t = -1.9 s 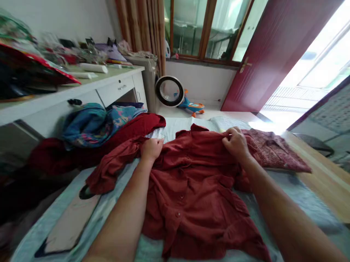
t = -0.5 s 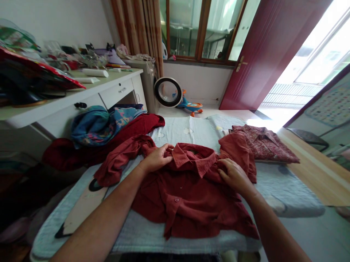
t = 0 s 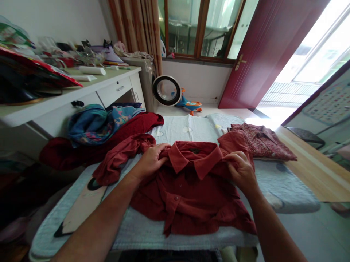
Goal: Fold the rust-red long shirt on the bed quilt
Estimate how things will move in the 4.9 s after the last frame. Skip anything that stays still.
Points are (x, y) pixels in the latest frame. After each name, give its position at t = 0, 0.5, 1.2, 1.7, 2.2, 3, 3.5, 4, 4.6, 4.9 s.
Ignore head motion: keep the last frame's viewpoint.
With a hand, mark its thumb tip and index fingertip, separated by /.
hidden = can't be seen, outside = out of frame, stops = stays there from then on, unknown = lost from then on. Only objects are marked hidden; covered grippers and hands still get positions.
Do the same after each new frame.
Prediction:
left hand: (169, 158)/(174, 147) (176, 167)/(179, 161) (185, 157)/(184, 155) (183, 163)/(184, 158) (163, 153)/(162, 148) (190, 168)/(188, 161) (172, 169)/(162, 154) unknown
right hand: (229, 162)/(224, 160) (213, 173)/(208, 163) (215, 161)/(213, 153) (223, 164)/(220, 158) (221, 166)/(218, 166) (204, 173)/(198, 172) (191, 162)/(186, 153) (197, 167)/(195, 165) (179, 164)/(168, 143) (176, 164)/(171, 158)

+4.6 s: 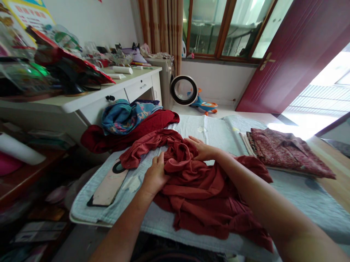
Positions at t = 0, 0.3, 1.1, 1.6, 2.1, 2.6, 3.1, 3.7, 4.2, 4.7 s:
rust-red long-sleeved shirt: (201, 183) (200, 184) (217, 174) (219, 172) (198, 164) (198, 163) (186, 163) (188, 160) (190, 160) (192, 162)
left hand: (172, 172)/(165, 153) (174, 163)/(174, 156) (196, 159)/(187, 148) (203, 164)/(196, 142) (170, 140)/(171, 131) (198, 180)/(210, 162) (157, 160)/(167, 155) (157, 150)/(163, 146) (151, 148)/(160, 140) (172, 146)/(170, 143)
right hand: (192, 162)/(183, 141) (190, 161)/(186, 155) (232, 168)/(234, 148) (232, 174)/(225, 155) (198, 179)/(198, 158) (216, 186)/(208, 175) (211, 165)/(211, 159) (225, 159)/(221, 157) (231, 160)/(237, 154) (225, 155)/(233, 143)

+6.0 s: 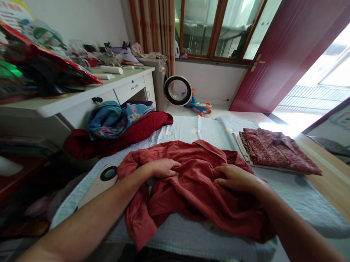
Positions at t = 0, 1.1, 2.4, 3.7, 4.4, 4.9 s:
rust-red long-sleeved shirt: (194, 183) (197, 184) (195, 181) (194, 183) (197, 180) (199, 169)
left hand: (178, 176)/(183, 175) (171, 137)/(174, 134) (167, 138)/(169, 143) (170, 148)/(175, 145) (171, 147)/(174, 148) (177, 126)/(177, 129)

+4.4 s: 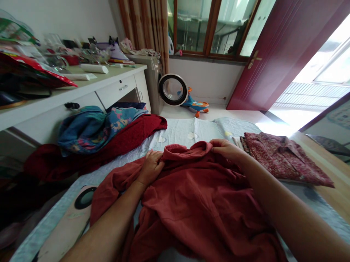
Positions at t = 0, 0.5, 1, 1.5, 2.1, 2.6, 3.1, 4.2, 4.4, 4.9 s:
rust-red long-sleeved shirt: (194, 202) (196, 186) (196, 186) (196, 186) (196, 183) (194, 171) (192, 169) (194, 177) stops
left hand: (164, 160)/(167, 160) (170, 135)/(170, 137) (166, 142)/(168, 139) (180, 136)/(176, 140) (178, 139)/(177, 140) (174, 127)/(176, 127) (179, 125)/(176, 117) (141, 176)/(150, 152) (137, 159)/(150, 149) (145, 147)/(152, 136)
right hand: (209, 151)/(207, 151) (215, 138)/(211, 136) (215, 145)/(214, 146) (213, 150)/(212, 150) (208, 136)/(209, 140) (210, 124)/(209, 125) (200, 125)/(205, 123) (238, 175)/(239, 162) (239, 184)/(242, 171) (249, 182)/(248, 178)

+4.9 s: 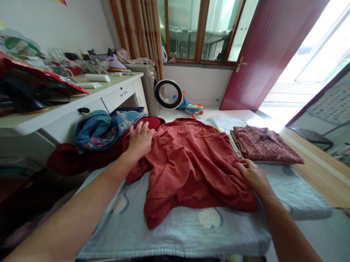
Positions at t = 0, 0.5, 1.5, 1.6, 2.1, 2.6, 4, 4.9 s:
rust-red long-sleeved shirt: (191, 164) (191, 161) (188, 152) (188, 152) (187, 150) (187, 158) (186, 167) (186, 171)
left hand: (149, 141)/(154, 132) (163, 184)/(177, 175) (169, 147)/(164, 134) (177, 163)/(179, 156) (168, 176)/(177, 172) (171, 177)/(175, 176) (166, 215)/(176, 212) (193, 237)/(197, 231)
right hand: (237, 163)/(236, 162) (231, 177)/(230, 163) (224, 176)/(231, 157) (221, 177)/(220, 168) (214, 174)/(215, 170) (234, 179)/(237, 173) (218, 228)/(201, 220) (201, 238)/(198, 241)

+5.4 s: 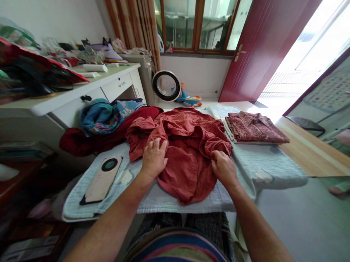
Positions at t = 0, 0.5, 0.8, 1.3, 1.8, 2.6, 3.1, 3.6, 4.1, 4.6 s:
rust-red long-sleeved shirt: (185, 147) (189, 152) (187, 151) (186, 151) (186, 151) (186, 152) (185, 152) (184, 155) (184, 155) (187, 156)
left hand: (167, 156)/(168, 143) (143, 163)/(145, 158) (152, 155)/(155, 145) (128, 158)/(131, 148) (131, 155)/(142, 151) (132, 157)/(141, 146) (161, 179)/(167, 170) unknown
right hand: (213, 159)/(210, 154) (239, 169)/(237, 156) (213, 162)/(210, 154) (221, 162)/(214, 158) (237, 159)/(240, 169) (206, 169)/(202, 157) (208, 173)/(208, 177) (204, 163)/(202, 163) (212, 155)/(211, 155) (221, 127)/(219, 126)

